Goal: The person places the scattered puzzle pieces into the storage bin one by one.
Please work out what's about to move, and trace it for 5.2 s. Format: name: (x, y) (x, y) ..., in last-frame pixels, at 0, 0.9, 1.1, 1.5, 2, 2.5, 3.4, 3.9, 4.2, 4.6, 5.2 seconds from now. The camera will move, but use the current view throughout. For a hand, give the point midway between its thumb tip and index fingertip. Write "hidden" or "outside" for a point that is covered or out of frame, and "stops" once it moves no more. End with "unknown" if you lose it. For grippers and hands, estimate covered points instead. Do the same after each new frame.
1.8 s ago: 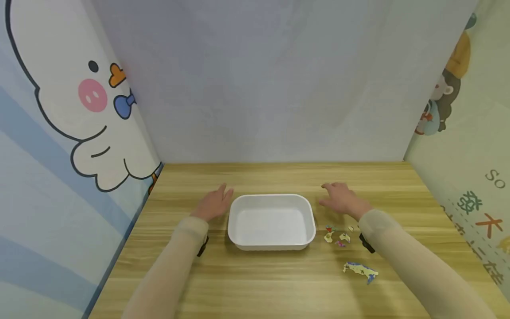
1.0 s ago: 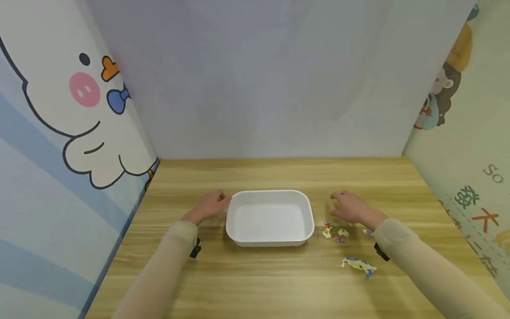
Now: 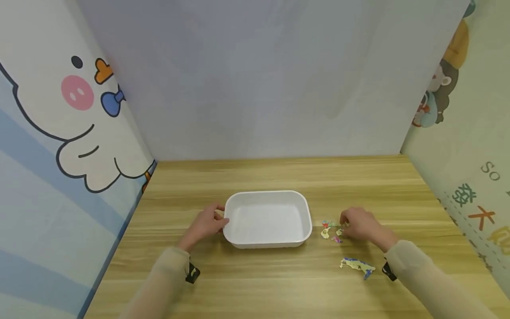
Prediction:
pale yellow puzzle piece: (339, 232) (339, 232) (339, 232) (341, 232) (341, 232) (341, 231) (338, 226) (332, 213) (324, 208) (314, 204) (300, 203)
right hand: (334, 225) (331, 227) (332, 228) (332, 227) (333, 227) (333, 227) (331, 220) (324, 208) (317, 202) (309, 199) (294, 196)

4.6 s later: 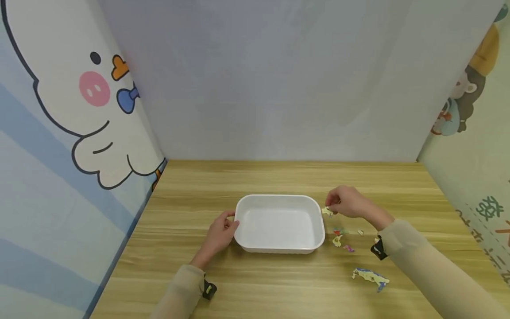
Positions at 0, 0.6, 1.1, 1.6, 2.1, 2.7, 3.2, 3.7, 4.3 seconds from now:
pale yellow puzzle piece: (327, 211) (312, 208) (292, 210) (281, 210) (268, 211) (259, 212) (256, 215) (253, 217) (252, 220)
right hand: (321, 205) (306, 202) (288, 202) (277, 204) (265, 205) (256, 206) (253, 207) stops

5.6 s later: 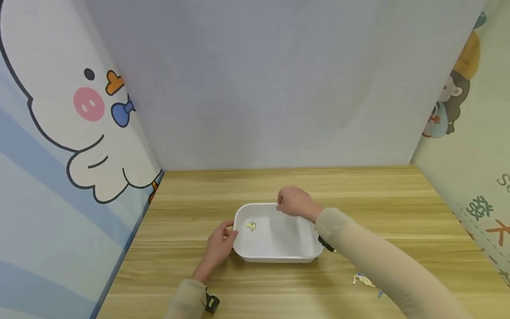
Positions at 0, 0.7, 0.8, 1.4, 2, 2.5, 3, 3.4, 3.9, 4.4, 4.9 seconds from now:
red and green puzzle piece: (336, 236) (336, 236) (336, 236) (336, 236) (336, 236) (336, 236) (336, 239) (337, 239) (335, 236) (333, 223) (327, 210)
right hand: (274, 203) (304, 197) (307, 197) (325, 203) (330, 213) (329, 228) (328, 232) (329, 233) (329, 230) (326, 218) (320, 206)

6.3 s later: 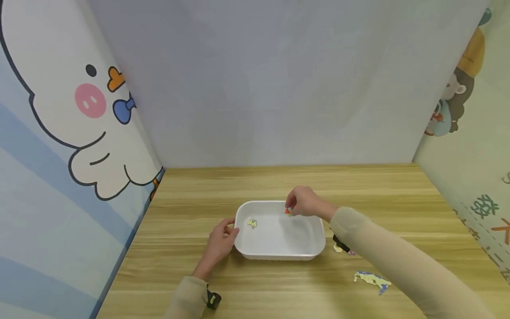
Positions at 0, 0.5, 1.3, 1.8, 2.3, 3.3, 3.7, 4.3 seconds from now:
red and green puzzle piece: (288, 211) (276, 217) (263, 222) stops
right hand: (285, 209) (274, 213) (262, 217) (261, 217) (261, 218) (270, 213) (275, 205) (306, 194)

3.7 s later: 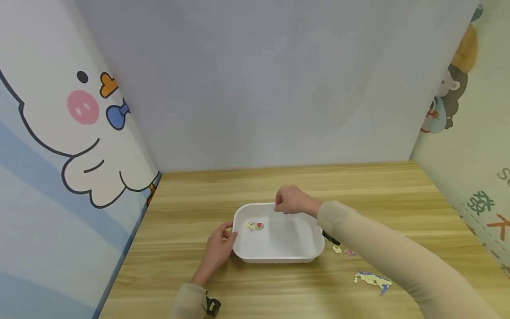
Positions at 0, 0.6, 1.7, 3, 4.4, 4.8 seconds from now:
tiny cream puzzle piece: hidden hidden hidden (357, 231) (329, 205) (316, 202)
right hand: (273, 207) (303, 195) (352, 230) (349, 226) (323, 200) (312, 198)

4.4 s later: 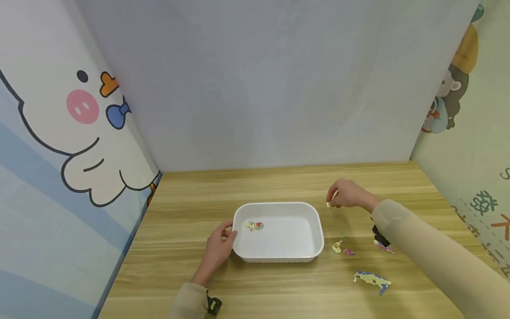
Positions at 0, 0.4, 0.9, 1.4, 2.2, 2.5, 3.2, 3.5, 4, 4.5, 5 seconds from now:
tiny cream puzzle piece: (328, 205) (316, 202) (299, 203) (287, 213) (275, 223) (273, 225) (269, 227) stops
right hand: (322, 201) (311, 198) (295, 200) (284, 207) (272, 218) (271, 219) (267, 220) (265, 220) (265, 219) (265, 220) (264, 215)

